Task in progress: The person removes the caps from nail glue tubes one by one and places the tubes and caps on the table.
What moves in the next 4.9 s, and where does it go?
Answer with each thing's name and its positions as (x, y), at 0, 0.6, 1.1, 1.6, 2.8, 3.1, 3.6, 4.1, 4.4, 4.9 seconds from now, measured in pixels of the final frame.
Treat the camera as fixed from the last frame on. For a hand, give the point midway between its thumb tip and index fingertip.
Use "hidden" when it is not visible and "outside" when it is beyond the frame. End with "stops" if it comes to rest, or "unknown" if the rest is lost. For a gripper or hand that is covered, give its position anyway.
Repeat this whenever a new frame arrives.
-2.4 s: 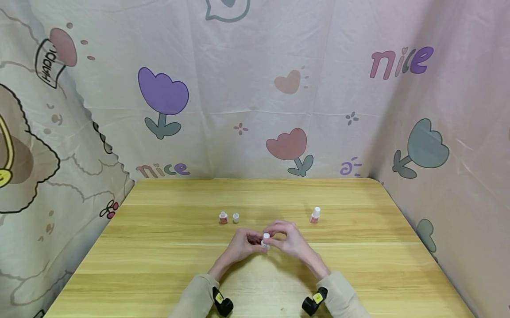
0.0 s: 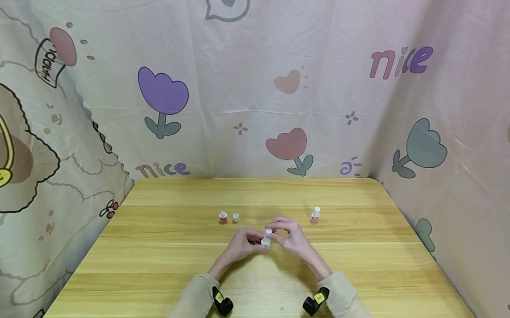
white glue cap with brush: (269, 232) (272, 229) (278, 223) (283, 220) stops
right hand: (261, 236) (264, 231) (275, 223) (281, 219) (284, 218) (283, 220) (280, 221) (278, 220) stops

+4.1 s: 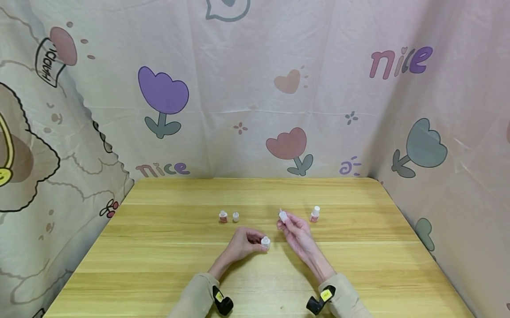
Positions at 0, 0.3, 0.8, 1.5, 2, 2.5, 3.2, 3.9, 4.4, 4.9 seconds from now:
small nail glue bottle: (265, 242) (265, 242) (265, 242) (266, 242) (265, 237) (263, 226) (261, 220) stops
white glue cap with brush: (283, 216) (284, 216) (284, 215) (283, 216) (281, 215) (280, 215) (274, 216) stops
left hand: (263, 248) (263, 247) (263, 247) (263, 247) (263, 242) (261, 229) (258, 222) stops
right hand: (278, 219) (278, 219) (277, 216) (277, 218) (272, 216) (274, 217) (268, 220) stops

